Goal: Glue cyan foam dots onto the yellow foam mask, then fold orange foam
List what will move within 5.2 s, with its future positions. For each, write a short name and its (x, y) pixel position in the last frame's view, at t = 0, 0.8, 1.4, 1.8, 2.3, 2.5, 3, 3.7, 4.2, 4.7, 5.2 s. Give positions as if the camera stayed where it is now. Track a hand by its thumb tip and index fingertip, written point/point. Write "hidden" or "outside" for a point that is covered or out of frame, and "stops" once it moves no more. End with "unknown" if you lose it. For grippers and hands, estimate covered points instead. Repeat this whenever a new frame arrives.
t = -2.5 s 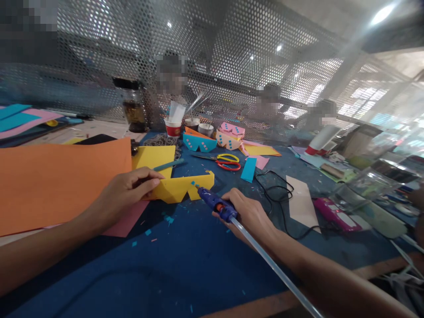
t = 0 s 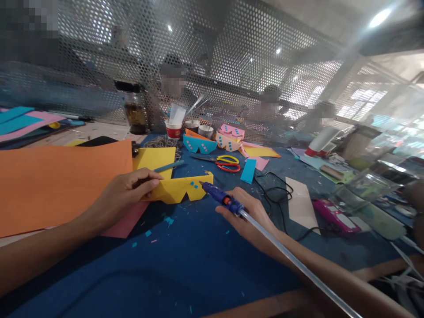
blue hot glue gun: (225, 200) (223, 206) (226, 203) (221, 223) (218, 226) stops
yellow foam mask: (181, 188) (179, 188) (179, 188) (178, 182) (176, 179) (176, 181) (176, 186) stops
left hand: (162, 180)/(162, 183) (158, 181)/(159, 182) (158, 180)/(159, 183) (156, 176)/(159, 178) (153, 173)/(156, 177) stops
right hand: (219, 207)/(223, 204) (217, 213)/(229, 215) (218, 211)/(227, 211) (224, 230)/(224, 216) (230, 221)/(219, 203) (214, 183)/(203, 170) (199, 185)/(196, 179) (197, 187)/(196, 181) (196, 187)/(196, 182) (196, 182)/(194, 180) (199, 168)/(201, 175)

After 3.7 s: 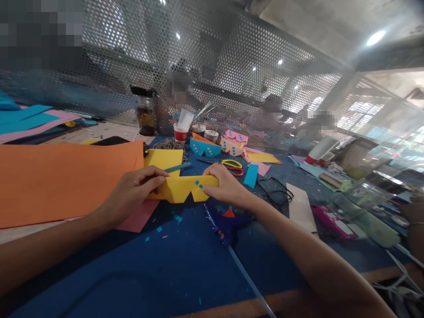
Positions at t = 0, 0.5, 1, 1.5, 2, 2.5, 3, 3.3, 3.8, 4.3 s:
blue hot glue gun: (225, 225) (225, 225) (225, 225) (225, 225) (225, 225) (225, 225) (225, 225) (225, 225) (222, 217) (222, 195)
yellow foam mask: (185, 188) (185, 188) (186, 188) (185, 186) (183, 188) (180, 193) (174, 182) (180, 181) (182, 183) (183, 184)
left hand: (166, 178)/(167, 181) (166, 177)/(168, 181) (165, 178)/(168, 181) (164, 175)/(166, 179) (167, 174)/(172, 175) (177, 186)/(175, 187) (172, 176)/(169, 180) (180, 173)/(179, 175) (182, 175)/(181, 179) (183, 176)/(182, 178)
right hand: (204, 188)/(203, 182) (203, 188)/(203, 183) (204, 184)/(202, 182) (207, 171)/(208, 177) (204, 172)/(206, 178) (197, 176)/(199, 182) (234, 213)/(218, 203) (242, 228)/(218, 208) (237, 224)/(219, 210) (216, 207)/(222, 208)

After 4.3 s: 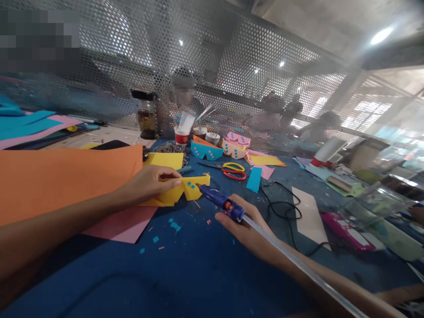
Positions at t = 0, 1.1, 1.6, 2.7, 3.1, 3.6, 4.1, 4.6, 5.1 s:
blue hot glue gun: (223, 202) (216, 207) (215, 207) (213, 203) (215, 203) (223, 201) (217, 205) stops
right hand: (217, 215)/(223, 216) (210, 218)/(215, 220) (210, 215)/(213, 220) (208, 211)/(214, 217) (209, 212)/(215, 215) (215, 211)/(222, 214) (213, 215)/(221, 219) stops

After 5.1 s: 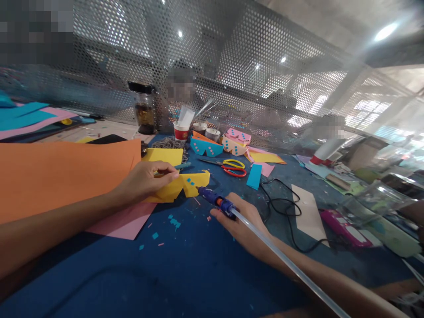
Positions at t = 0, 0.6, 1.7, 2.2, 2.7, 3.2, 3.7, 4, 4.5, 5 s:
blue hot glue gun: (218, 201) (218, 201) (218, 201) (218, 201) (218, 201) (218, 201) (218, 201) (218, 201) (220, 199) (231, 194)
right hand: (214, 210)/(224, 215) (214, 210)/(224, 215) (214, 209)/(224, 214) (214, 209)/(223, 214) (214, 210)/(225, 214) (213, 209)/(224, 216) (213, 209)/(224, 214) (213, 209)/(224, 214) (215, 207)/(226, 213) (221, 204)/(221, 207)

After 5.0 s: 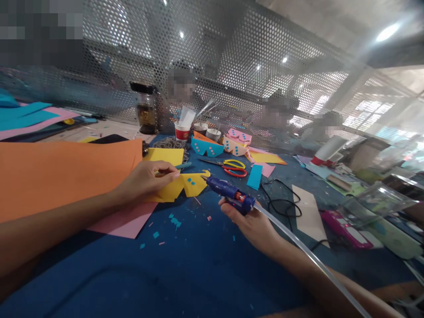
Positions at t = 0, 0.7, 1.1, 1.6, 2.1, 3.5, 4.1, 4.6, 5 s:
blue hot glue gun: (231, 193) (211, 221) (195, 230) (196, 228) (229, 202) (220, 202) stops
small cyan foam dot: hidden hidden hidden (156, 233) (196, 186) stops
right hand: (221, 204)/(222, 207) (205, 235)/(218, 234) (189, 246)/(204, 244) (190, 244)/(204, 242) (218, 211)/(226, 209) (218, 210)/(222, 204) (217, 211)/(222, 206) stops

